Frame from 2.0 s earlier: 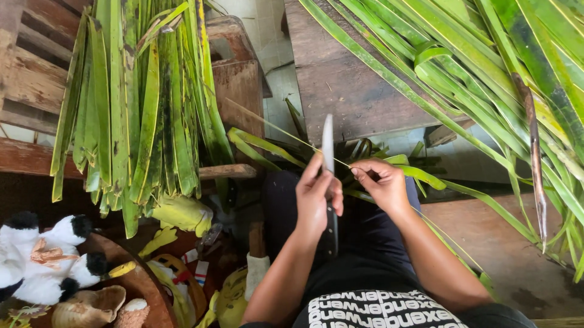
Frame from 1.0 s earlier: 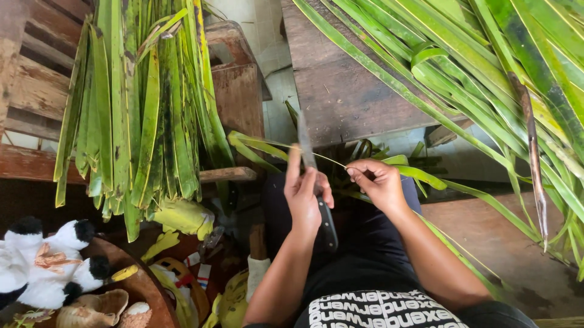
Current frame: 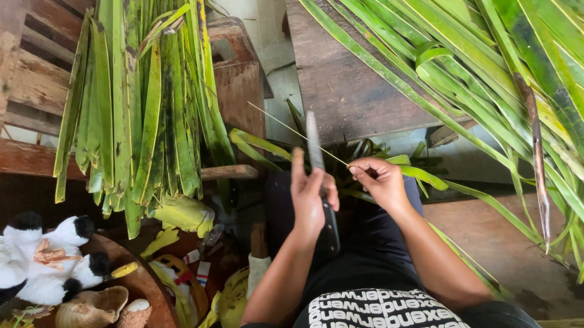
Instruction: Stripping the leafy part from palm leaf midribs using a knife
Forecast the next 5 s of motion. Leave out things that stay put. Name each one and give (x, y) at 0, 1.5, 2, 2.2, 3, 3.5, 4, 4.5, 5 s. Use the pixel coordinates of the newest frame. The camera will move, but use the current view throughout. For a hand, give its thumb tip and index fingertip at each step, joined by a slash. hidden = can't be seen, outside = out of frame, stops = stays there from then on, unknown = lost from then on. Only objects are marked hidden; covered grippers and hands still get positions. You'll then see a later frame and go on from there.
black-handled kitchen knife: (321, 183) (330, 185) (337, 187) (335, 187) (333, 186) (341, 190) (338, 187) stops
thin palm leaf midrib: (354, 169) (344, 170) (337, 166) (337, 164) (325, 155) (316, 150) (312, 142) (312, 149) (308, 148)
left hand: (320, 170)/(300, 149) (330, 174)/(325, 154) (339, 178)/(337, 156) (337, 177)/(333, 152) (335, 175)/(331, 151) (345, 181)/(345, 155) (339, 180)/(334, 152) (341, 180)/(342, 153) (339, 179)/(339, 152)

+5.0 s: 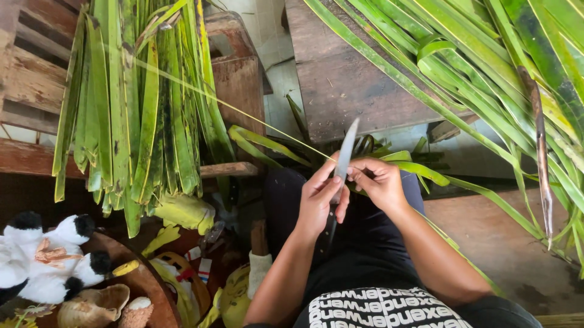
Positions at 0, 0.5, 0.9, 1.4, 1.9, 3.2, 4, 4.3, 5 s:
black-handled kitchen knife: (339, 185) (327, 183) (326, 189) (331, 200) (342, 210) (340, 213) (339, 212) (337, 206) (334, 188)
thin palm leaf midrib: (308, 147) (311, 151) (315, 158) (318, 162) (331, 175) (323, 175) (319, 167) (319, 166) (326, 154)
left hand: (340, 179)/(340, 151) (330, 174)/(328, 148) (328, 178)/(324, 154) (334, 187)/(331, 164) (345, 200)/(340, 172) (337, 206)/(328, 175) (336, 208)/(321, 175) (332, 201)/(318, 172) (336, 179)/(330, 149)
right hand: (349, 171)/(346, 170) (349, 174)/(347, 174) (352, 183)/(351, 183) (359, 193)/(357, 192) (360, 199)/(358, 195) (367, 205)/(361, 203) (362, 201)/(357, 200) (361, 199)/(356, 198) (345, 170)/(339, 169)

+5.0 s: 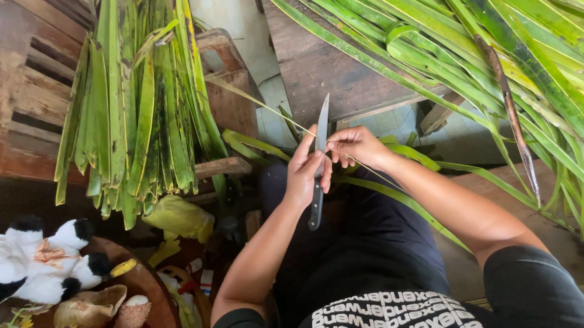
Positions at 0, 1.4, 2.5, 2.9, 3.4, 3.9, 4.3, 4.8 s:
black-handled kitchen knife: (319, 162) (323, 180) (320, 180) (321, 183) (315, 183) (319, 184) (326, 183) (308, 189)
thin palm leaf midrib: (310, 133) (315, 151) (327, 159) (328, 160) (326, 159) (323, 160) stops
left hand: (320, 152)/(312, 126) (323, 167)/(321, 149) (317, 168)/(312, 149) (318, 169)/(312, 150) (312, 169)/(305, 153) (317, 170)/(311, 152) (324, 172)/(318, 151) (296, 170)/(284, 152)
right hand: (329, 146)/(324, 147) (341, 163)/(337, 160) (344, 164)/(341, 162) (345, 165)/(341, 163) (348, 164)/(343, 161) (344, 166)/(341, 163) (343, 169)/(340, 169) (353, 173)/(348, 170)

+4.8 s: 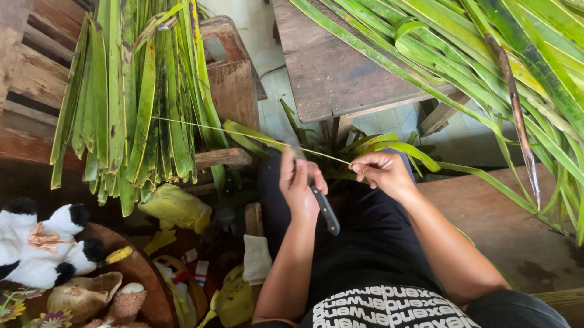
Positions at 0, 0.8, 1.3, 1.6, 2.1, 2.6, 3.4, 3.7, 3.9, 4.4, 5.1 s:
black-handled kitchen knife: (310, 182) (339, 179) (318, 178) (325, 178) (334, 180) (344, 186) (329, 181) (310, 177) (340, 182) (343, 185) (323, 178)
thin palm leaf midrib: (323, 155) (323, 151) (321, 149) (318, 154) (311, 149) (309, 146) (311, 148) (311, 145) (304, 144) (298, 140) (301, 147)
left hand: (299, 162)/(287, 144) (340, 169)/(335, 145) (313, 166)/(300, 146) (322, 166)/(316, 147) (335, 169)/(329, 146) (348, 173)/(346, 151) (327, 167)/(318, 146) (305, 166)/(290, 147) (341, 174)/(331, 148) (345, 174)/(343, 151) (322, 166)/(315, 146)

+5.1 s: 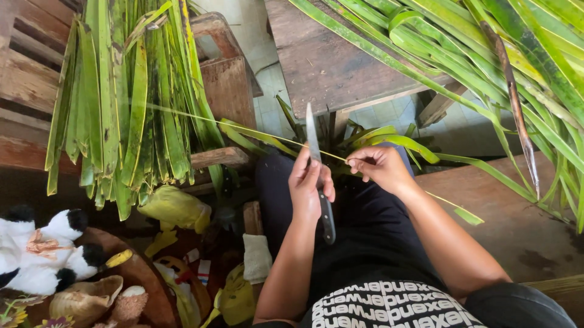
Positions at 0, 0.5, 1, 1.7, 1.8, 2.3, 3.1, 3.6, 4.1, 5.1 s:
black-handled kitchen knife: (318, 174) (339, 181) (339, 181) (321, 175) (335, 180) (341, 182) (331, 176) (324, 173) (328, 175) (334, 179)
thin palm leaf midrib: (296, 143) (295, 138) (292, 136) (286, 124) (284, 129) (282, 131) (282, 132) (286, 134) (278, 129) (275, 126)
left hand: (317, 162)/(309, 141) (341, 170)/(337, 145) (343, 169)/(341, 148) (319, 164)/(308, 141) (338, 170)/(328, 143) (344, 175)/(338, 146) (334, 165)/(334, 145) (322, 162)/(317, 140) (328, 164)/(325, 140) (337, 168)/(337, 144)

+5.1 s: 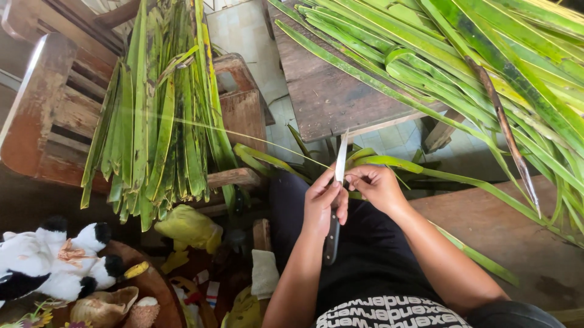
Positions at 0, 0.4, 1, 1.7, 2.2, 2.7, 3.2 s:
black-handled kitchen knife: (337, 196) (339, 197) (318, 190) (325, 190) (318, 186) (332, 192) (334, 192)
thin palm leaf midrib: (283, 148) (279, 143) (279, 149) (274, 145) (258, 138) (264, 140) (261, 136)
left hand: (339, 185)/(339, 164) (342, 183)/(343, 165) (315, 177)/(306, 156) (325, 179)/(323, 159) (315, 174)/(309, 155) (336, 181)/(332, 160) (337, 179)/(333, 161)

